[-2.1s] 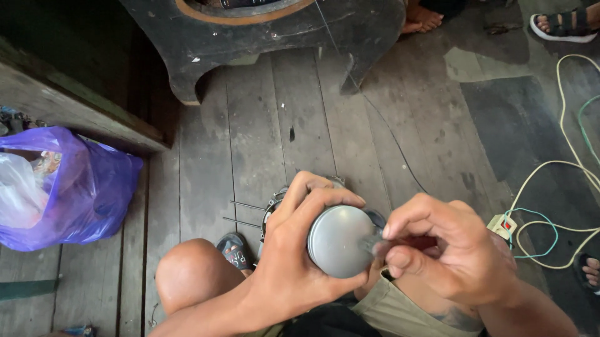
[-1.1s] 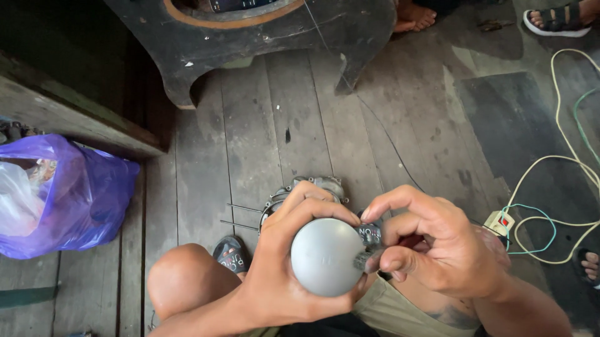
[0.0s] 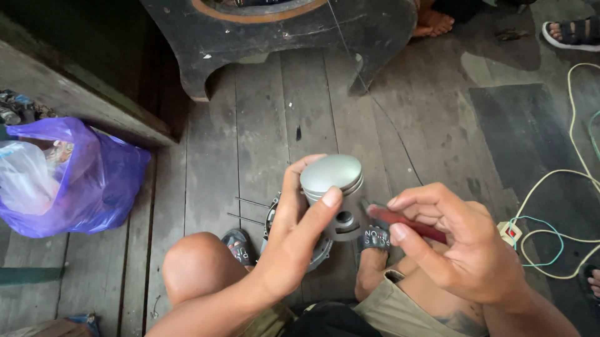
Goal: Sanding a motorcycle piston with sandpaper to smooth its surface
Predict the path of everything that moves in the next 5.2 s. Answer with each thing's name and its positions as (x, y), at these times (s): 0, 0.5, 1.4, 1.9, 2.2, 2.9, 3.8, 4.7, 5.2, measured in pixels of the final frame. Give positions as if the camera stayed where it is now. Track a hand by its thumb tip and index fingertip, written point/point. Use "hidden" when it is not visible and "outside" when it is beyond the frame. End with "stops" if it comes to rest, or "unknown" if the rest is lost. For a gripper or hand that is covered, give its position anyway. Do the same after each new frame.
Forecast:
silver motorcycle piston: (335, 195) (340, 207) (349, 222) (347, 226) (275, 171) (335, 209) (327, 217) (336, 217) (352, 221)
small red-handled brush: (409, 223) (406, 228) (389, 235) (391, 236) (371, 225) (392, 214) (389, 217) (383, 223) (381, 232)
left hand: (333, 194)/(330, 164) (377, 230)/(311, 192) (387, 248)/(324, 179) (355, 253)/(326, 180) (309, 185)/(247, 128) (331, 184)/(351, 167) (324, 196)/(342, 172) (331, 197)/(350, 179) (345, 203)/(358, 182)
right hand: (398, 231)/(394, 207) (378, 227)/(377, 211) (379, 243)/(385, 255) (385, 244)/(387, 266) (395, 243)/(414, 265) (410, 218)/(395, 226) (409, 217)/(400, 229) (406, 219)/(405, 233) (405, 222)/(399, 243)

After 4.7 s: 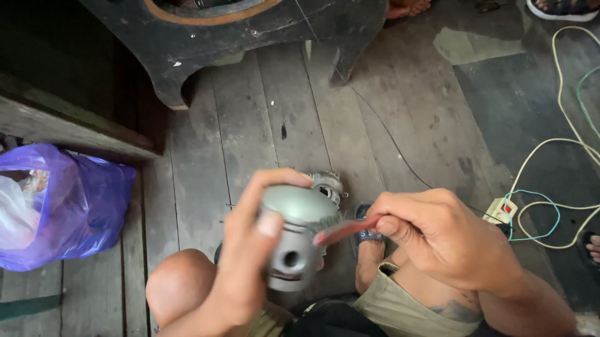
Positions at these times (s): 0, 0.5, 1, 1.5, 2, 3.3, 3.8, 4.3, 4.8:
silver motorcycle piston: (295, 236) (315, 236) (301, 236) (305, 229) (291, 224) (295, 230) (288, 204) (297, 210) (296, 215)
small red-handled brush: (358, 227) (354, 239) (359, 230) (358, 221) (354, 211) (359, 223) (357, 201) (355, 222) (362, 203)
left hand: (283, 218)/(311, 190) (302, 220)/(322, 191) (290, 210)/(319, 188) (287, 199)/(316, 183) (269, 189)/(309, 175) (306, 233)/(318, 210) (289, 207)/(300, 181) (283, 219)/(316, 182) (279, 215)/(328, 183)
right hand: (381, 221)/(382, 235) (375, 228)/(376, 247) (383, 222)/(379, 236) (378, 219)/(372, 229) (374, 211)/(365, 217) (382, 227)/(372, 225) (382, 213)/(375, 211) (384, 219)/(378, 218) (385, 213)/(378, 224)

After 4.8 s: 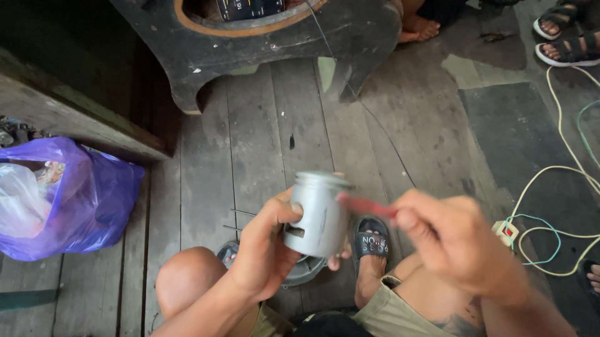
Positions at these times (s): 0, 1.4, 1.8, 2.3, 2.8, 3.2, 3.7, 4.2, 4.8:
silver motorcycle piston: (317, 214) (313, 213) (324, 219) (321, 217) (326, 214) (350, 229) (333, 218) (347, 225) (353, 224)
small red-handled brush: (377, 209) (381, 204) (380, 209) (381, 207) (384, 210) (380, 232) (392, 216) (397, 231) (400, 236)
left hand: (303, 212)/(347, 187) (307, 216)/(336, 173) (316, 218)/(345, 183) (313, 218)/(342, 181) (328, 226)/(330, 167) (354, 252)/(346, 177) (342, 235)/(338, 177) (354, 246)/(345, 177) (361, 250)/(336, 175)
right hand: (400, 219)/(391, 230) (400, 213)/(387, 222) (399, 215)/(385, 226) (402, 214)/(388, 221) (400, 216)/(379, 200) (396, 233)/(369, 197) (396, 221)/(386, 207) (387, 241)/(359, 186) (383, 243)/(361, 182)

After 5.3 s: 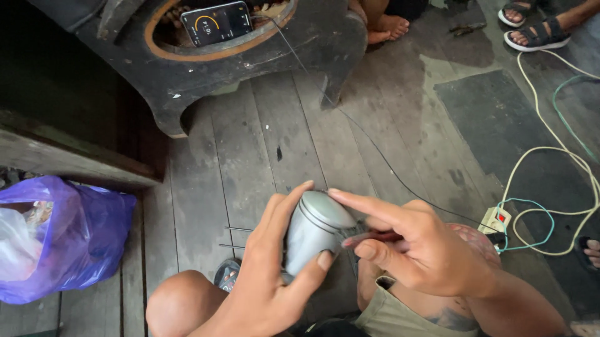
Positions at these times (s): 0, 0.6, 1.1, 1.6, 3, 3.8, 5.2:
silver motorcycle piston: (316, 234) (314, 245) (319, 248) (316, 245) (333, 246) (315, 248) (334, 244)
small red-handled brush: (371, 238) (374, 250) (376, 254) (371, 250) (378, 257) (371, 257) (375, 223)
left hand: (327, 253)/(314, 185) (341, 274)/(332, 199) (351, 274)/(327, 195) (345, 270)/(326, 196) (353, 282)/(342, 211) (344, 262)/(321, 212) (356, 267)/(340, 218)
right hand: (356, 247)/(334, 194) (361, 266)/(336, 210) (358, 273)/(337, 213) (355, 262)/(335, 212) (362, 277)/(342, 226) (357, 267)/(365, 250) (366, 234)/(368, 224)

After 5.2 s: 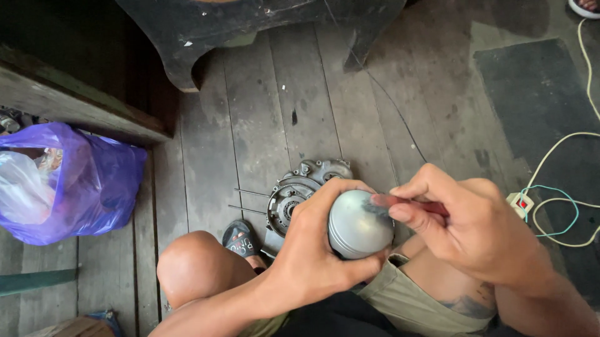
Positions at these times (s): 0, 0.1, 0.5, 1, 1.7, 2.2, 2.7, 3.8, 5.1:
silver motorcycle piston: (360, 225) (353, 219) (347, 216) (353, 218) (357, 223) (351, 222) (344, 224) (352, 224) (346, 215)
small red-handled brush: (409, 205) (403, 225) (409, 236) (398, 234) (399, 240) (395, 241) (401, 233) (401, 240) (417, 220)
left hand: (383, 251)/(370, 197) (376, 247)/(366, 194) (379, 240)/(362, 191) (385, 251)/(364, 193) (390, 260)/(364, 192) (375, 257)/(353, 186) (380, 257)/(357, 190) (365, 259)/(354, 189) (365, 242)/(359, 183)
right hand: (397, 217)/(399, 205) (394, 232)/(397, 222) (392, 236)/(396, 226) (380, 246)/(370, 211) (378, 256)/(367, 206) (372, 258)/(361, 197) (378, 254)/(368, 193) (376, 257)/(372, 191) (397, 227)/(404, 215)

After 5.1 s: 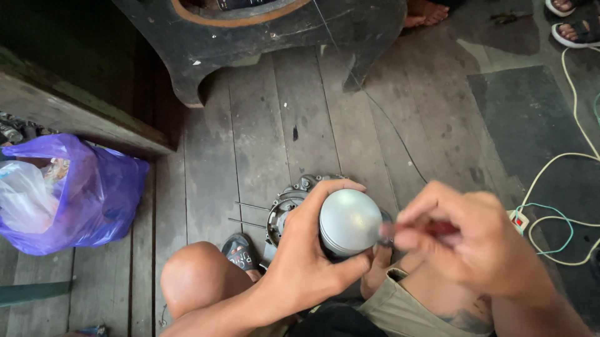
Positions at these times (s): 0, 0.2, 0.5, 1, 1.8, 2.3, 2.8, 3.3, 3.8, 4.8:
silver motorcycle piston: (350, 223) (348, 223) (347, 225) (339, 219) (342, 220) (344, 221) (345, 219) (344, 221) (351, 227) (350, 240)
small red-handled brush: (416, 229) (410, 240) (406, 238) (409, 235) (402, 243) (415, 222) (413, 225) (407, 228) (413, 235) (415, 248)
left hand: (368, 249)/(361, 193) (363, 250)/(359, 194) (366, 250)/(359, 195) (365, 243)/(353, 189) (365, 246)/(355, 191) (370, 245)/(359, 192) (369, 242)/(359, 189) (372, 244)/(358, 191) (380, 260)/(364, 203) (382, 284)/(378, 224)
right hand: (397, 235)/(404, 224) (396, 245)/(401, 231) (395, 236)/(398, 227) (388, 244)/(393, 228) (387, 248)/(393, 230) (393, 239)/(395, 218) (391, 235)/(391, 215) (386, 241)/(387, 216) (392, 254)/(397, 213) (400, 269)/(383, 214)

